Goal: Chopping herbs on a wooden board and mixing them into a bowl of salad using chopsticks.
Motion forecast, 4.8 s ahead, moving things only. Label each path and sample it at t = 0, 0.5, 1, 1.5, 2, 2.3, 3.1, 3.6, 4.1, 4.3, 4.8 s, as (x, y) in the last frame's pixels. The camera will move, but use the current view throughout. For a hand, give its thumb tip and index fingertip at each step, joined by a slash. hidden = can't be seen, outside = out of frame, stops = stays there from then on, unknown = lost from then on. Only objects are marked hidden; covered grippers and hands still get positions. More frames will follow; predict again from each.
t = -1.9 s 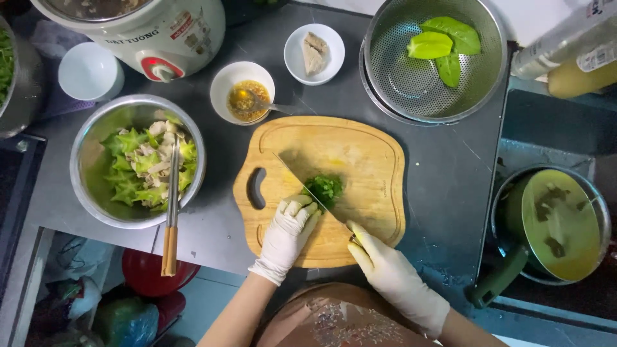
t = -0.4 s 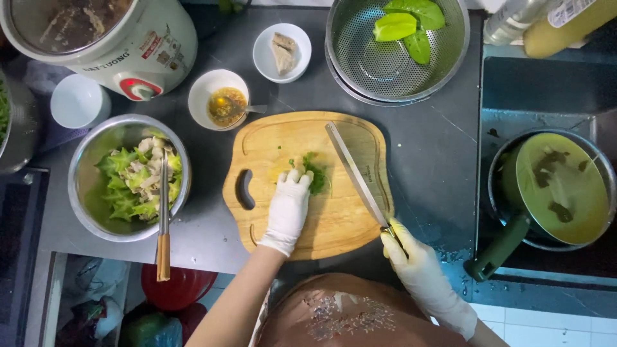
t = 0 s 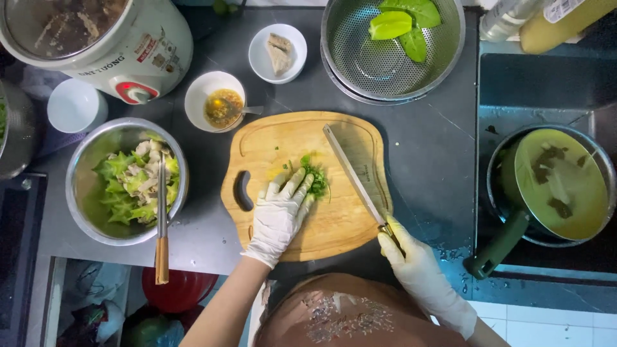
kitchen knife with wooden handle: (368, 202) (368, 200) (360, 204) (350, 217) (361, 206) (334, 200) (348, 211) (336, 206) (343, 219) (341, 218) (341, 209)
left hand: (313, 197)/(309, 176) (300, 182)/(301, 170) (328, 205)/(306, 178) (300, 198)/(308, 181) (308, 194)/(310, 184) (309, 192)/(310, 182) (306, 194)/(309, 185) (312, 199)/(309, 188) (306, 199)/(306, 193) (305, 201)/(305, 196) (306, 197)/(306, 189)
right hand: (383, 240)/(388, 218) (380, 241)/(386, 221) (374, 247)/(380, 219) (379, 258)/(374, 228) (377, 242)/(374, 223) (358, 234)/(355, 211) (376, 250)/(373, 230) (361, 242)/(358, 216) (372, 256)/(365, 232) (380, 265)/(367, 249) (372, 242)/(365, 220)

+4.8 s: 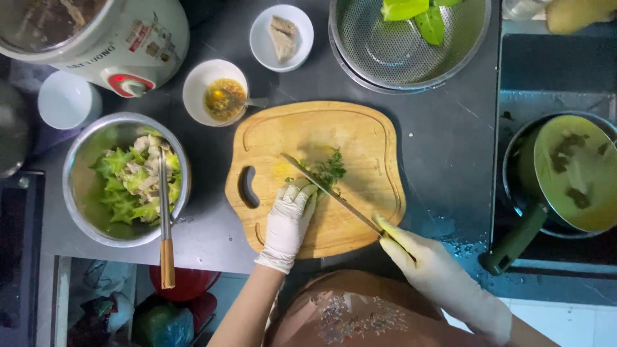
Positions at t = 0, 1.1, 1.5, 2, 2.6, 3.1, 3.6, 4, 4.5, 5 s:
kitchen knife with wooden handle: (351, 209) (356, 208) (347, 215) (352, 226) (347, 225) (348, 228) (337, 208) (343, 222) (344, 226) (338, 213)
bunch of green herbs: (325, 173) (325, 176) (324, 177) (324, 177) (320, 178) (320, 180) (318, 178) (318, 179) (316, 178) (314, 182)
left hand: (314, 196)/(314, 188) (309, 205)/(314, 192) (307, 205)/(314, 194) (305, 205)/(308, 195) (304, 205)/(306, 201) (302, 206)/(303, 201) (300, 209)/(302, 197) (303, 204)/(304, 196) (295, 205)/(297, 198) (289, 212)/(286, 203)
right hand: (384, 245)/(376, 220) (388, 242)/(381, 228) (377, 251)/(368, 228) (385, 258)/(374, 231) (379, 255)/(369, 231) (383, 258)/(374, 234) (368, 236)/(362, 223) (373, 249)/(364, 228) (379, 256)/(370, 233) (370, 238)/(364, 229)

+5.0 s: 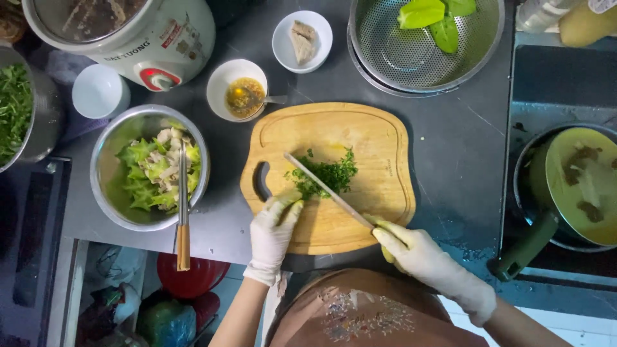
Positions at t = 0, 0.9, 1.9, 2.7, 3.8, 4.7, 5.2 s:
kitchen knife with wooden handle: (347, 207) (348, 218) (377, 213) (383, 215) (398, 202) (354, 219) (194, 183)
bunch of green herbs: (325, 176) (322, 173) (307, 170) (324, 167) (327, 174) (316, 169) (126, 174)
left hand: (300, 204)/(298, 195) (289, 201)/(286, 194) (323, 199)/(362, 189) (340, 210)/(384, 194) (307, 194)/(301, 151) (316, 184)/(302, 157) (170, 188)/(121, 161)
right hand: (378, 232)/(372, 225) (376, 241)/(366, 225) (410, 228)/(414, 275) (420, 256)/(417, 216) (426, 223)/(411, 241) (377, 237)/(365, 261) (201, 184)/(211, 187)

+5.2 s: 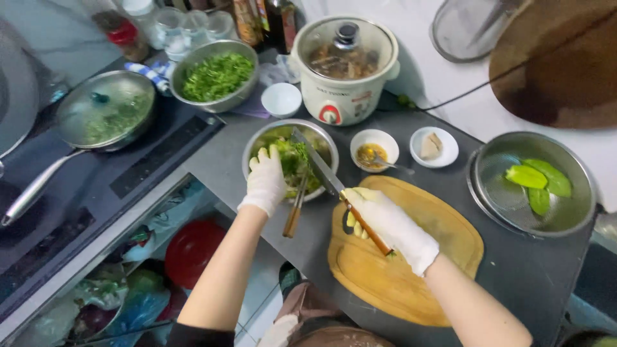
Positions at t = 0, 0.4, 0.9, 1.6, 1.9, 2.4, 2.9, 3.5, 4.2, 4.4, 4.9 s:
kitchen knife with wooden handle: (337, 188) (325, 179) (360, 199) (403, 206) (408, 222) (442, 304) (423, 326) (394, 307) (389, 297) (383, 292) (375, 245)
left hand: (284, 184)/(273, 148) (290, 178)/(312, 152) (278, 172)/(281, 144) (296, 142)/(298, 144) (289, 140)/(286, 145) (368, 223)/(368, 207) (363, 252)/(381, 231) (364, 262)/(377, 237) (372, 265)/(379, 236) (373, 263)/(380, 235) (330, 196)/(363, 172)
right hand: (347, 191)/(341, 197) (340, 183)/(334, 202) (383, 207)/(365, 226) (428, 224)/(406, 234) (432, 243)/(413, 249) (462, 336)/(443, 337) outside (400, 341)/(380, 333) (393, 326)/(376, 324) (391, 320)/(369, 315) (396, 268)/(357, 276)

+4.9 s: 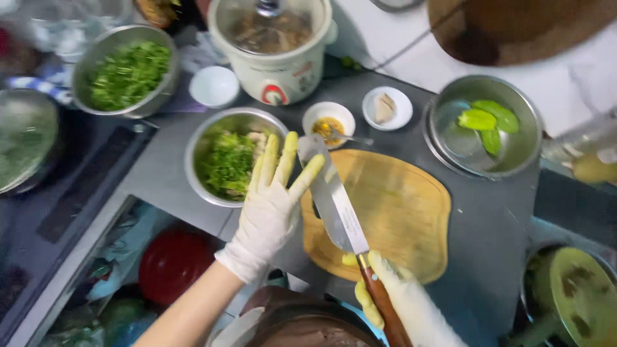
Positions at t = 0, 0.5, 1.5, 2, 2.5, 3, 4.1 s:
kitchen knife with wooden handle: (350, 233) (323, 214) (381, 225) (393, 225) stops
glossy green leaf: (498, 115) (498, 115) (498, 115) (498, 115) (484, 126) (474, 147) (431, 223)
glossy green leaf: (491, 141) (491, 141) (491, 141) (491, 141) (478, 155) (480, 166) (423, 234)
left hand: (292, 192)/(321, 160) (238, 156)/(244, 132) (269, 151)/(262, 141) (371, 226)/(369, 201) (373, 228)/(370, 204) (374, 219)/(367, 200) (415, 233)/(411, 221)
right hand: (376, 252)/(338, 267) (354, 228)/(325, 242) (392, 263)/(396, 239) (489, 142)/(498, 109) (493, 145)/(496, 145) (483, 153)/(495, 143) (427, 222)/(444, 227)

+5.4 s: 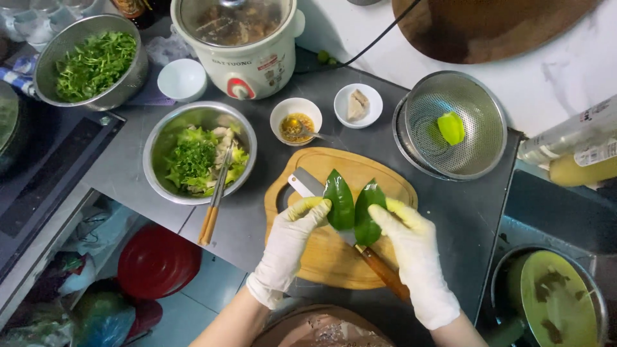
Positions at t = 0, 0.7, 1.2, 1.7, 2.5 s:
glossy green leaf: (338, 200) (339, 218) (347, 224) (353, 230) (368, 262)
glossy green leaf: (369, 213) (350, 222) (350, 225) (353, 231) (367, 262)
left hand: (327, 208)/(329, 200) (337, 218)/(335, 202) (338, 219)/(337, 203) (344, 224)/(343, 208) (362, 242)/(364, 233)
right hand: (372, 212)/(375, 196) (345, 224)/(344, 210) (355, 221)/(358, 211) (359, 229)/(364, 219) (429, 174)/(423, 174)

